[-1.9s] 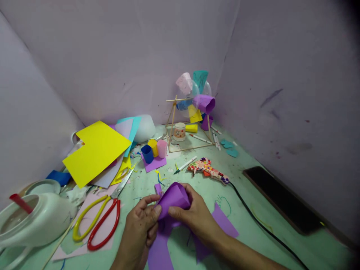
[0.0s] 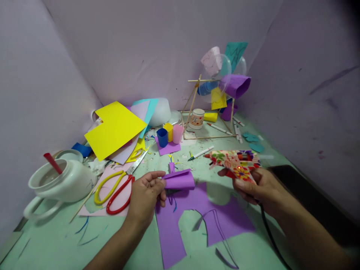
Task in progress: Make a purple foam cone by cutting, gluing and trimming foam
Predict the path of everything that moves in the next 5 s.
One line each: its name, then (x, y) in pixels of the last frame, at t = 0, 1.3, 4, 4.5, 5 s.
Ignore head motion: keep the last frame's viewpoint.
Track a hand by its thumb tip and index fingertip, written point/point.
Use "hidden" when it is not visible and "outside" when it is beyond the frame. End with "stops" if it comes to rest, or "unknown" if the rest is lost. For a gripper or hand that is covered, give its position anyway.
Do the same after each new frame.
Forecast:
floral-patterned hot glue gun: (237, 164) (220, 186) (219, 179) (221, 179) (240, 149)
left hand: (169, 179)/(166, 174) (169, 180)/(166, 180) (171, 184)/(172, 186) (170, 183)/(169, 185) (169, 181)/(167, 181)
right hand: (233, 180)/(222, 173) (218, 203)/(204, 189) (222, 195)/(200, 177) (224, 194)/(204, 178) (236, 155)/(237, 156)

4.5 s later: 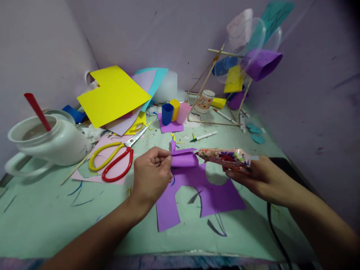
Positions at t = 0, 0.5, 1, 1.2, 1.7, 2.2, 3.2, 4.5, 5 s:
rolled purple foam cone: (184, 158) (185, 154) (189, 158) (191, 158) (195, 159) (196, 159) (189, 158) (195, 177) (189, 168)
floral-patterned hot glue gun: (226, 158) (247, 134) (254, 135) stops
left hand: (172, 157)/(172, 159) (173, 154)/(170, 154) (177, 157)/(170, 156) (179, 160)/(173, 158) (187, 166)/(182, 162) (187, 168)/(182, 162) (186, 160)/(169, 143) (188, 170)/(182, 155) (187, 170)/(190, 164)
right hand: (226, 173)/(208, 156) (240, 140)/(241, 142) (237, 141)/(228, 141) (217, 143)/(207, 144) (211, 160)/(206, 145) (207, 167)/(202, 148) (210, 161)/(208, 139) (209, 177)/(200, 162) (192, 207)/(196, 142)

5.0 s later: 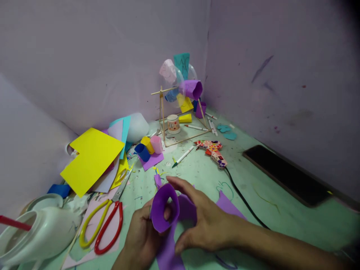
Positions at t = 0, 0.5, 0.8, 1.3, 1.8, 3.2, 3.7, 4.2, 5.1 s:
rolled purple foam cone: (165, 208) (172, 208) (167, 225) (175, 197) (174, 193) (211, 153) (202, 158) (186, 184) (181, 192)
purple foam sheet with cutouts: (172, 251) (172, 251) (172, 251) (172, 251) (172, 251) (194, 214) (164, 200) (141, 190) (142, 190)
left hand: (167, 210)/(168, 203) (158, 202)/(152, 191) (166, 219)/(165, 211) (139, 199)/(136, 191) (165, 208)/(160, 191) (173, 222)/(167, 200) (143, 201)/(142, 204) (149, 201)/(143, 188) (148, 195)/(148, 194)
right hand: (172, 258)/(167, 177) (179, 217)/(166, 189) (181, 228)/(157, 205) (173, 220)/(168, 185) (176, 212)/(166, 187) (220, 144)/(209, 146) (209, 147)/(196, 150) (186, 208)/(177, 175) (186, 205)/(173, 183)

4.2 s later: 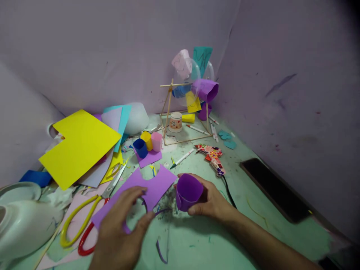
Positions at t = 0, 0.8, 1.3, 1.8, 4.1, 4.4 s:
rolled purple foam cone: (188, 192) (184, 201) (186, 193) (191, 189) (204, 171) (203, 177)
purple foam sheet with cutouts: (138, 191) (128, 205) stops
red and yellow handled scissors: (96, 206) (96, 206) (96, 206) (96, 206) hidden (168, 205)
left hand: (147, 206)/(141, 191) (147, 200)/(147, 198) (152, 203)/(153, 208) (61, 212)/(68, 222) unknown
right hand: (188, 219)/(179, 181) (191, 218)/(174, 189) (185, 199)/(182, 179) (188, 192)/(187, 169) (208, 172)/(203, 157) (205, 182)/(202, 162)

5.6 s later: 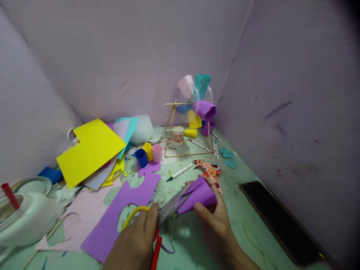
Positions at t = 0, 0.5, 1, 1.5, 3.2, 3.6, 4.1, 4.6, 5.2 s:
rolled purple foam cone: hidden (196, 197) (191, 201) (193, 203) (183, 196) (172, 203) (163, 202) (177, 208) (168, 205)
red and yellow handled scissors: (157, 219) (156, 216) (159, 217) (161, 218) hidden (88, 216) stops
thin purple foam strip: hidden hidden (178, 204) (177, 209) (208, 209) (190, 230) (184, 232) stops

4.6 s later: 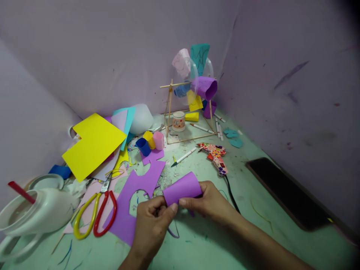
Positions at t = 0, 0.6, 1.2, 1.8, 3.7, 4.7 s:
rolled purple foam cone: (182, 190) (174, 188) (173, 196) (183, 214) (200, 182) (186, 216)
purple foam sheet with cutouts: (133, 194) (133, 194) (133, 194) (133, 194) (138, 186) (133, 187)
left hand: (176, 203)/(174, 214) (170, 201)/(167, 205) (165, 197)/(149, 205) (178, 226)/(178, 193) (147, 230)/(143, 207) (183, 221)/(185, 203)
right hand: (178, 205)/(181, 206) (182, 192)/(190, 194) (191, 193)/(182, 187) (191, 202)/(179, 206) (199, 193)/(193, 169) (184, 230)/(167, 203)

